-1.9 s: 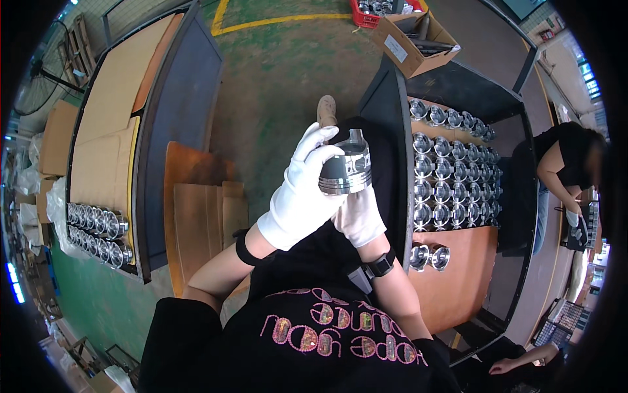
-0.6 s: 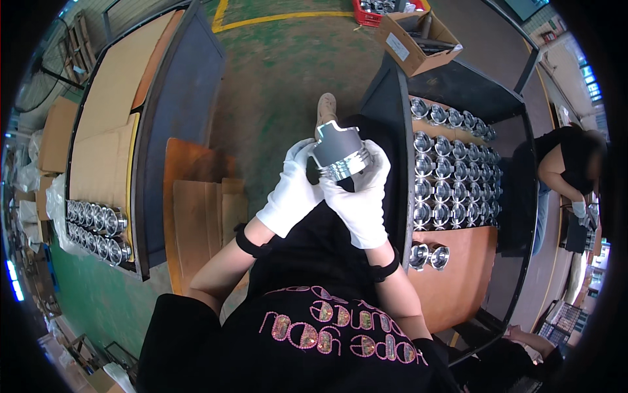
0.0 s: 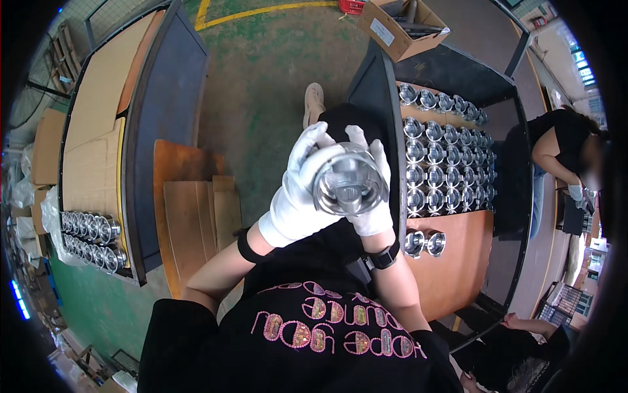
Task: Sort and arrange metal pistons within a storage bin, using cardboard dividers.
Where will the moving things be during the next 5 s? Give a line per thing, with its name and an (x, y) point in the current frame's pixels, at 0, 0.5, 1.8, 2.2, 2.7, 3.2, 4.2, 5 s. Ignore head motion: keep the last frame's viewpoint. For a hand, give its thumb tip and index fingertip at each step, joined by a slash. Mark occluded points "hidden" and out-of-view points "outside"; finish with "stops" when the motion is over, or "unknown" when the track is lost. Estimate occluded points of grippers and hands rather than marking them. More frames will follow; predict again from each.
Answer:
silver metal piston: (347, 181) (334, 163) (457, 244) (449, 239) (455, 241) stops
left hand: (348, 197)/(336, 147) (348, 195)/(317, 125) (292, 171)/(293, 147) (350, 207)/(359, 186) (420, 283)/(439, 263) (419, 242)/(432, 224) (404, 213)/(408, 205) (408, 195)/(423, 186)
right hand: (380, 143)/(343, 130) (379, 143)/(340, 133) (457, 248)/(458, 242) (451, 246)/(454, 246) (464, 174)/(469, 164) (440, 138)/(441, 133) (393, 128)/(394, 124) (340, 143)/(340, 136)

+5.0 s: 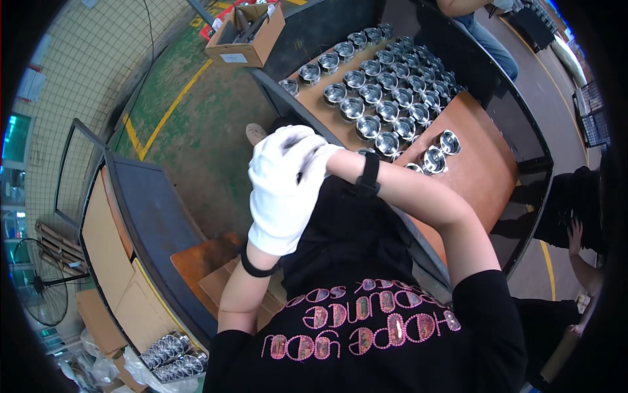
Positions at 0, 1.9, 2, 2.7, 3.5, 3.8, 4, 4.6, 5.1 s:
silver metal piston: hidden (310, 138) (298, 148) (260, 164) (256, 174) (263, 173) stops
left hand: (320, 160)/(320, 143) (288, 193)/(275, 170) (282, 190)/(276, 167) (263, 188)/(229, 175) (271, 185)/(230, 176) (273, 185)/(230, 174) (277, 189)/(239, 171) (276, 192)/(236, 175) (275, 194)/(232, 178)
right hand: (264, 164)/(263, 159) (324, 132)/(313, 130) (322, 128)/(303, 138) (283, 148)/(261, 164) (279, 154)/(265, 153) (282, 153)/(253, 176) (279, 158)/(253, 182) (279, 158)/(255, 180) (283, 149)/(247, 181)

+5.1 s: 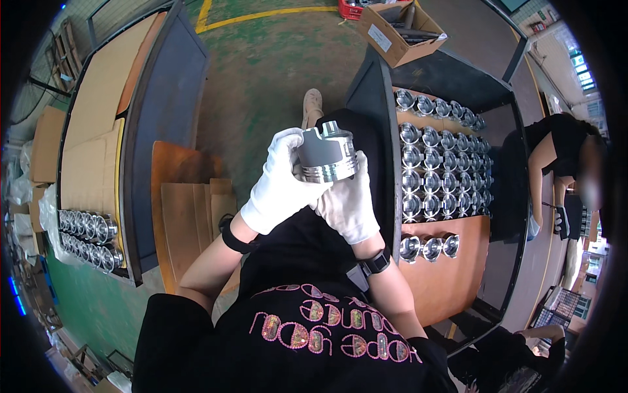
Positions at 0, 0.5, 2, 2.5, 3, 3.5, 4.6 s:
silver metal piston: (327, 153) (341, 147) (332, 176) (374, 193) (367, 192) (433, 279) (465, 237)
left hand: (325, 180)/(304, 135) (322, 181)/(310, 142) (343, 209)/(322, 139) (369, 208)/(370, 158) unknown
right hand: (365, 152)/(312, 148) (322, 170)/(364, 137) (376, 152)/(350, 130) (398, 171)/(366, 141) (412, 190)/(388, 170) (438, 284)/(438, 265) (470, 238)/(475, 240)

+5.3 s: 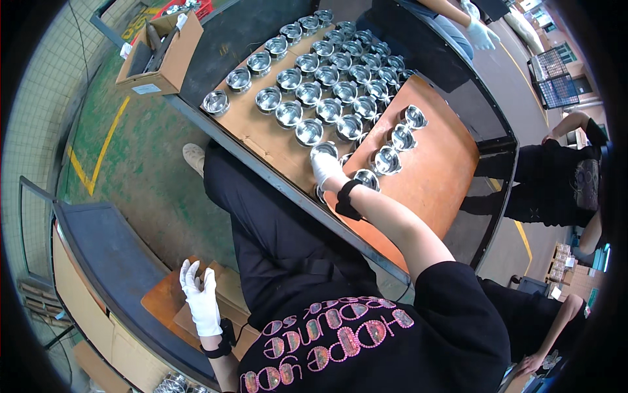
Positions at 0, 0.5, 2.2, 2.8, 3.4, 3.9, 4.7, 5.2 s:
silver metal piston: (324, 153) (311, 160) (170, 275) (191, 246) stops
left hand: (209, 274)/(197, 264) (214, 271)/(202, 260) (177, 275)/(179, 257) (212, 247)/(180, 242) (212, 240)/(170, 246) (222, 244)/(176, 239) (224, 244)/(173, 244) (221, 250)/(173, 250)
right hand: (321, 159)/(321, 157) (302, 176)/(301, 178) (206, 255)/(192, 247) (213, 217)/(195, 231) (214, 210)/(201, 208) (220, 206)/(196, 227) (214, 200)/(193, 229) (211, 207)/(190, 238)

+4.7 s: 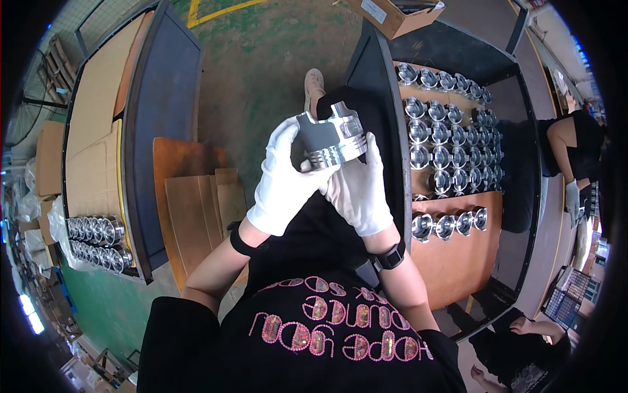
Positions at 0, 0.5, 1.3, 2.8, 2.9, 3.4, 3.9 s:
silver metal piston: (332, 137) (323, 138) (328, 133) (334, 135) (334, 134) (353, 169) (328, 156)
left hand: (331, 166)/(298, 122) (321, 167)/(289, 126) (316, 166)/(297, 132) (297, 156)/(293, 135) (293, 152)/(290, 134) (353, 189)/(334, 132) (338, 188)/(315, 124)
right hand: (373, 132)/(323, 131) (362, 134)/(311, 134) (312, 161)/(360, 120) (314, 160)/(373, 118) (313, 160)/(372, 119) (383, 131)/(342, 113) (369, 131)/(335, 124)

